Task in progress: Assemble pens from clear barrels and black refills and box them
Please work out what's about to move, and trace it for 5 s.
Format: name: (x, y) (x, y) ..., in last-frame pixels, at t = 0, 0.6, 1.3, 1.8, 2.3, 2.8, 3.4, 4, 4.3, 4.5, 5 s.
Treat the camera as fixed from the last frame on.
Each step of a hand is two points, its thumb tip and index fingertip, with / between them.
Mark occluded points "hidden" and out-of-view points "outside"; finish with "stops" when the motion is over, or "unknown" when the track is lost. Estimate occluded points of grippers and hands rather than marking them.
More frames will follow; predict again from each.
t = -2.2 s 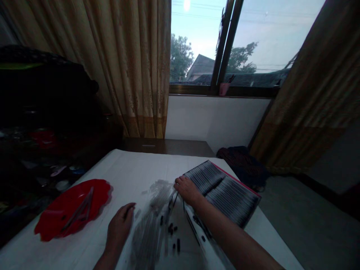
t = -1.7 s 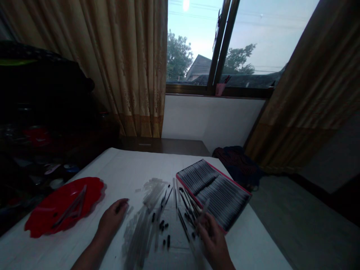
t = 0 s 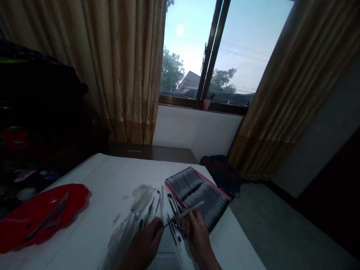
clear pen barrel: (190, 209) (184, 208) (172, 225) (185, 221) (179, 221) (168, 219) (160, 221) (142, 226) (139, 226) stops
small black pen end plug: hidden hidden hidden (153, 230) (163, 222) (156, 218) hidden hidden hidden hidden hidden
left hand: (161, 229)/(163, 234) (156, 230)/(158, 234) (144, 210)/(157, 207) (150, 230)/(155, 228) (161, 220)/(162, 222) (155, 219)/(156, 216) (147, 226)/(149, 222) (124, 230)/(126, 227) stops
right hand: (189, 209)/(188, 210) (182, 209)/(179, 210) (158, 228)/(161, 231) (184, 221)/(184, 221) (180, 225)/(179, 222) (169, 219)/(169, 219) (158, 219)/(161, 225) (153, 219)/(153, 231) (152, 221)/(152, 222) (153, 218)/(153, 231) (153, 219)/(151, 231)

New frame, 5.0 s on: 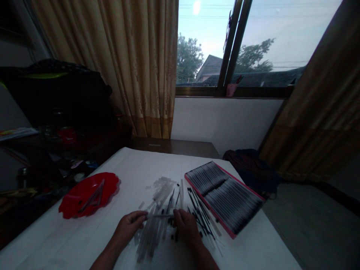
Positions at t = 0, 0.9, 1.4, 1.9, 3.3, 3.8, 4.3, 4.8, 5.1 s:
clear pen barrel: (161, 216) (160, 217) (161, 217) (163, 215) (152, 215) (154, 218) (154, 218) (150, 222) (149, 222)
clear pen cap: hidden hidden hidden hidden (144, 212) (146, 215) (146, 217) (141, 218) (141, 218)
left hand: (146, 216)/(148, 214) (145, 216)/(147, 214) (145, 217)/(148, 215) (147, 218)/(149, 215) (140, 217)/(146, 214) (143, 221)/(149, 216) (143, 223)/(148, 217) (135, 214)/(140, 210) (139, 214)/(144, 211)
right hand: (174, 210)/(172, 220) (174, 213)/(173, 223) (174, 213)/(172, 223) (174, 214)/(174, 211) (155, 218)/(150, 215) (155, 222)/(148, 223) (155, 223)/(149, 226) (155, 226)/(151, 227) (153, 227)/(146, 223)

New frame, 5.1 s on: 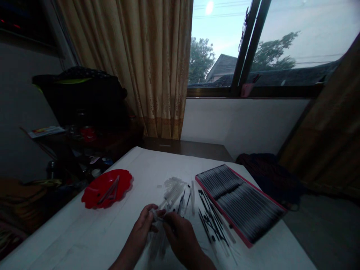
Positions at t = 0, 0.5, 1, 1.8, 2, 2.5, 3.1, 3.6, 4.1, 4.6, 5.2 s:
clear pen barrel: (161, 219) (165, 230) (174, 249) (243, 193) (242, 193) hidden hidden hidden hidden hidden hidden
clear pen barrel: hidden hidden hidden hidden hidden hidden (173, 195) (167, 198) (184, 185) (204, 203) (206, 199)
left hand: (153, 210)/(157, 208) (161, 234)/(166, 232) (170, 247)/(171, 249) (146, 203)/(148, 199) (146, 204)/(148, 201) (146, 205)/(149, 202) (145, 205)/(149, 203) (145, 205)/(149, 203) (145, 205)/(148, 203) (150, 202)/(152, 199) (179, 203)/(177, 201)
right hand: (166, 224)/(159, 220) (172, 239)/(166, 242) (178, 258)/(172, 261) (243, 194)/(240, 191) (244, 195)/(241, 193) (201, 198)/(198, 197) (181, 192)/(178, 190) (176, 197)/(174, 198) (187, 194)/(184, 189) (201, 203)/(200, 204) (202, 202)/(201, 201)

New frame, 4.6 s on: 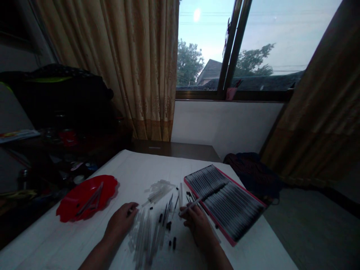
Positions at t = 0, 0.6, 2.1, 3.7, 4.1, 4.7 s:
clear pen barrel: (191, 205) (193, 202) (173, 209) hidden hidden (205, 219)
left hand: (136, 209)/(138, 206) (166, 207)/(165, 205) (152, 203)/(156, 200) unknown
right hand: (188, 206)/(187, 206) (188, 205)/(188, 204) (178, 218)/(172, 211) unknown

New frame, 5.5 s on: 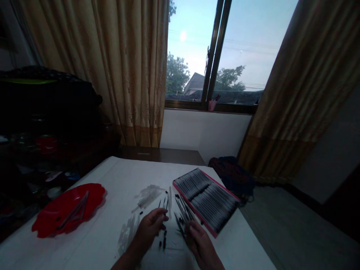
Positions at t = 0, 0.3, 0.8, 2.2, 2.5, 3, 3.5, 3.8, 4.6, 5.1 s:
clear pen barrel: (187, 221) (171, 218) (161, 223) (158, 228) (158, 229) (159, 227) (159, 226) (161, 225) (159, 229) (162, 223)
small black pen end plug: (166, 211) (158, 212) (149, 218) hidden hidden hidden hidden hidden hidden hidden
left hand: (165, 214)/(167, 212) (155, 214)/(157, 211) (150, 219)/(149, 216) (144, 219)/(143, 220) (145, 221)/(144, 222) (146, 224)/(145, 223) (147, 221)/(146, 221) (146, 221)/(145, 221) (145, 224)/(143, 226) (146, 226)/(144, 226)
right hand: (190, 225)/(187, 224) (177, 224)/(176, 224) (168, 227)/(166, 231) (167, 231)/(163, 232) (167, 232)/(163, 233) (169, 234)/(166, 232) (168, 230)/(167, 233) (169, 231)/(168, 225) (175, 226)/(173, 240) (176, 214)/(175, 227)

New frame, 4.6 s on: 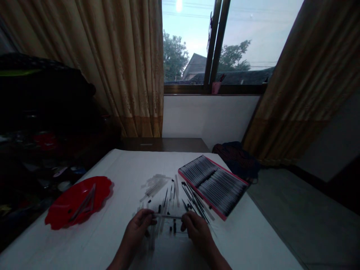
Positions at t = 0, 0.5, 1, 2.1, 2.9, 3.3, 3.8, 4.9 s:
clear pen barrel: (168, 217) (171, 212) (172, 203) (168, 201) (159, 212) (162, 220) (167, 233) (224, 184)
clear pen cap: hidden hidden hidden (146, 192) (151, 211) (156, 220) hidden hidden
left hand: (154, 214)/(152, 215) (154, 215)/(153, 215) (157, 214)/(159, 210) (143, 193)/(145, 190) (149, 214)/(154, 209) (155, 224)/(159, 221) unknown
right hand: (184, 214)/(183, 226) (184, 202)/(184, 215) (182, 193)/(183, 204) (170, 204)/(168, 206) (168, 215)/(161, 215) (170, 223)/(166, 228) (172, 233)/(172, 235) (223, 184)/(222, 184)

